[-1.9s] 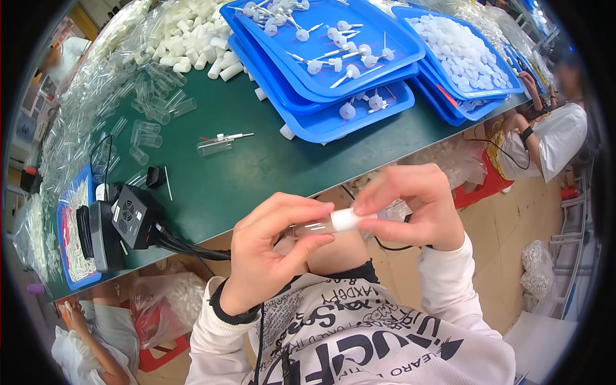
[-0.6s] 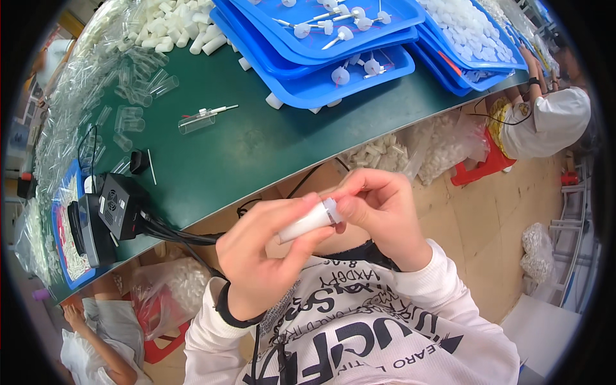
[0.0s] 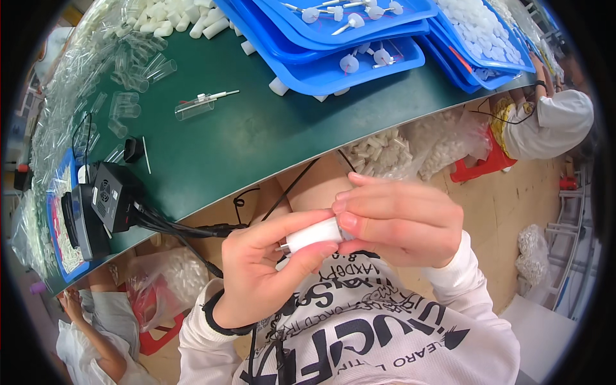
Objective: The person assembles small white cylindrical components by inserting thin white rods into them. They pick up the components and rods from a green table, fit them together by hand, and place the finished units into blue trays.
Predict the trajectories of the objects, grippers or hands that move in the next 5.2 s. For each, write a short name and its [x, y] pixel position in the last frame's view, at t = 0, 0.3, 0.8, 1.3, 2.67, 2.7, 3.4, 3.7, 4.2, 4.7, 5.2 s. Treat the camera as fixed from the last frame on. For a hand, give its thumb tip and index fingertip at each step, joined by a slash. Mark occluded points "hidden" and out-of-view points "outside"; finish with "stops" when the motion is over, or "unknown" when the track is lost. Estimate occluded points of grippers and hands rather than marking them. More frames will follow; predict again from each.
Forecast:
white cylinder with capped rod: [315, 236] [314, 228] [296, 203] [292, 199] [309, 195] [309, 195] [310, 191] [300, 191] [307, 193] [310, 191] [296, 195]
clear plastic tube: [312, 237] [312, 229] [296, 205] [292, 201] [309, 195] [309, 195] [310, 191] [300, 191] [307, 193] [310, 191] [296, 197]
left hand: [323, 247]/[325, 212] [325, 236]/[322, 207] [291, 199]/[306, 194] [287, 200]/[295, 183] [296, 193]/[325, 199] [295, 192]/[326, 198] [291, 188]/[331, 188] [286, 184]/[322, 190] [301, 195]/[313, 191] [306, 189]/[317, 192] [308, 201]/[300, 189]
right hand: [344, 246]/[346, 217] [337, 236]/[342, 207] [352, 173]/[348, 174] [326, 185]/[319, 191] [314, 196]/[309, 233] [314, 195]/[310, 234] [308, 189]/[307, 230] [301, 192]/[299, 232] [320, 198]/[289, 213] [323, 194]/[298, 221] [347, 185]/[316, 193]

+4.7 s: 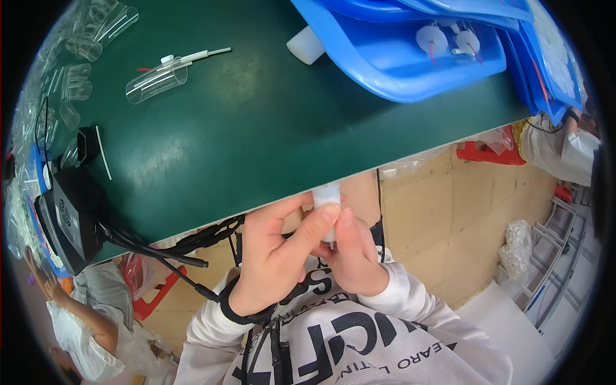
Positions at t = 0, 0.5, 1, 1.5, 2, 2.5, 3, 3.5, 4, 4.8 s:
white cylinder with capped rod: [327, 200] [313, 222] [374, 266] [382, 254] [391, 243] [383, 221] [422, 143] hidden hidden hidden
clear plastic tube: [327, 200] [312, 224] [369, 267] [374, 256] [386, 244] [379, 224] [420, 144] hidden hidden hidden
clear plastic tube: [157, 83] [157, 83] [157, 83] [157, 83] [157, 83] [157, 83] [157, 83] outside hidden hidden
left hand: [324, 204]/[335, 198] [329, 233]/[318, 210] [352, 274]/[334, 275] [356, 265]/[331, 268] [371, 256]/[357, 250] [363, 236]/[353, 230] [271, 308]/[250, 251] outside/[123, 3] outside [256, 359]/[170, 365]
right hand: [345, 209]/[307, 235] [385, 215]/[337, 210] [396, 277]/[409, 237] [399, 258]/[417, 224] [408, 249]/[429, 210] [399, 226]/[423, 186] [438, 148]/[435, 139] [416, 119]/[424, 115] [462, 223]/[467, 198] unknown

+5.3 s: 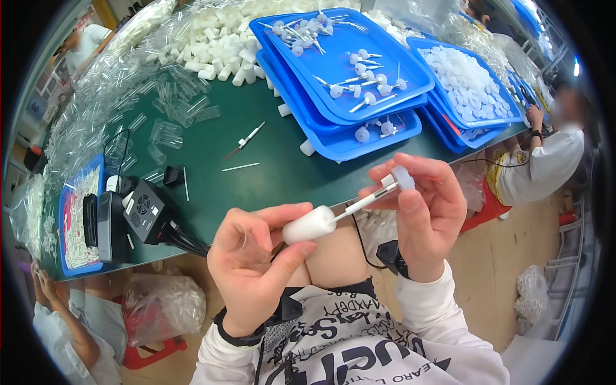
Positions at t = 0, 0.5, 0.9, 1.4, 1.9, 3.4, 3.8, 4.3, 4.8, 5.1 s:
clear plastic tube: [246, 244] [263, 269] [263, 251] [307, 231] [314, 243] [327, 266] [330, 275] [338, 287] [332, 265] [332, 270]
white cylinder: [309, 225] [322, 234] [330, 243] [361, 224] [353, 228] [328, 266] [331, 274] [339, 286] [333, 264] [332, 269]
white rod with round cap: [380, 192] [359, 225] [358, 238] [391, 222] [384, 226] [348, 259] [350, 268] [352, 283] [344, 257] [348, 261]
left hand: [308, 244]/[269, 241] [322, 247]/[285, 253] [326, 254]/[291, 252] [317, 246]/[308, 230] [328, 250]/[321, 227] [334, 277]/[324, 253] [338, 283]/[334, 259] [336, 297]/[338, 272] [325, 270]/[332, 267] [332, 278]/[337, 276]
right hand: [402, 196]/[397, 158] [360, 245]/[359, 216] [361, 270]/[357, 235] [369, 233]/[370, 211] [364, 238]/[358, 219] [348, 273]/[344, 239] [350, 276]/[344, 253] [352, 294]/[345, 266] [370, 260]/[379, 221] [345, 274]/[344, 249]

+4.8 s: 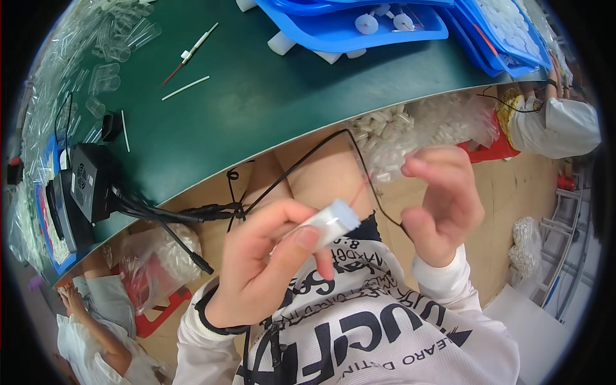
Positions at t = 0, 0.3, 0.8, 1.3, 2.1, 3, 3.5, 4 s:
clear plastic tube: [325, 226] [325, 231] [318, 198] [295, 179] [304, 182] [303, 180] [295, 169] [322, 200]
white cylinder: [326, 225] [325, 231] [318, 198] [295, 179] [304, 182] [303, 180] [295, 169] [325, 199]
white rod with round cap: [344, 214] [350, 217] [325, 185] [288, 159] [298, 172] [299, 169] [294, 158] [352, 185]
left hand: [314, 238]/[326, 228] [326, 243]/[333, 236] [318, 202]/[331, 202] [282, 171]/[306, 162] [288, 175]/[320, 180] [290, 176]/[321, 179] [290, 170]/[310, 174] [323, 215]/[285, 192]
right hand: [385, 220]/[403, 157] [346, 239]/[344, 204] [330, 198]/[321, 167] [308, 205]/[303, 209] [300, 199]/[294, 192] [301, 202]/[294, 191] [303, 189]/[290, 213] [356, 194]/[347, 162]

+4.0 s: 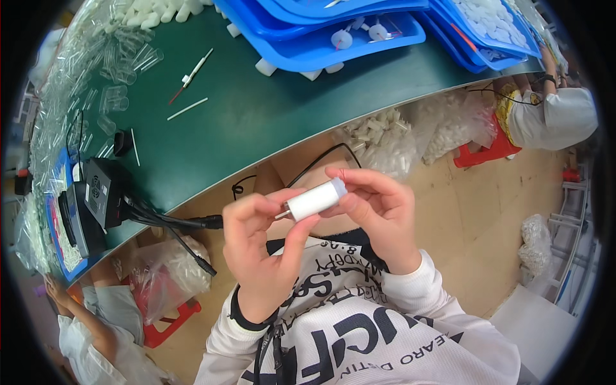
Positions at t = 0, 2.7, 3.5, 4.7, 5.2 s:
white cylinder: hidden hidden hidden [344, 51] [208, 100]
right hand: [342, 196]/[333, 167] [133, 81]/[136, 71] [181, 15]/[186, 9] [372, 69]/[373, 38] outside

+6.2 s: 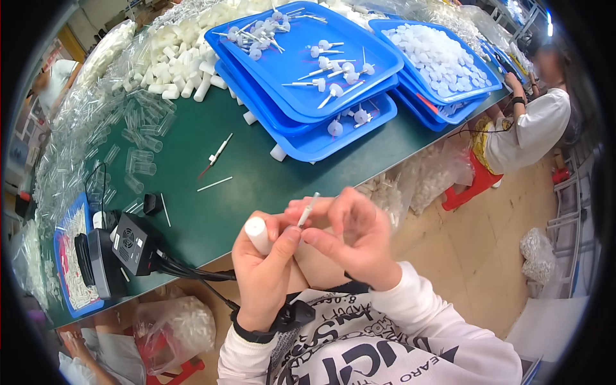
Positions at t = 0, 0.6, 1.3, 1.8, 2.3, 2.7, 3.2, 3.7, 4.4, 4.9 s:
white cylinder: [258, 235] [288, 241] [307, 250] [318, 261] [319, 259] [325, 230] [325, 239] [332, 250] [338, 241] [322, 249]
white rod with round cap: [305, 216] [320, 230] [355, 237] [352, 252] [340, 254] [324, 252] [304, 250] [307, 252] [314, 246] [300, 254]
clear plastic tube: [359, 260] [354, 281] hidden hidden [393, 250] [368, 260] [371, 230] [389, 251] [392, 240] [386, 232]
left hand: [294, 232]/[276, 239] [302, 246]/[292, 224] [322, 260]/[314, 231] [334, 272]/[330, 246] [332, 265]/[331, 238] [319, 244]/[305, 236] [321, 257]/[311, 229] [308, 261]/[300, 238] [312, 259]/[308, 231] [318, 262]/[316, 236]
right hand: [308, 234]/[338, 231] [354, 247]/[361, 242] [353, 252]/[381, 240] [368, 260]/[409, 232] [344, 261]/[378, 254] [322, 265]/[351, 262] [331, 247]/[352, 236] [341, 260]/[370, 252] [347, 250]/[369, 245] [365, 237]/[367, 231]

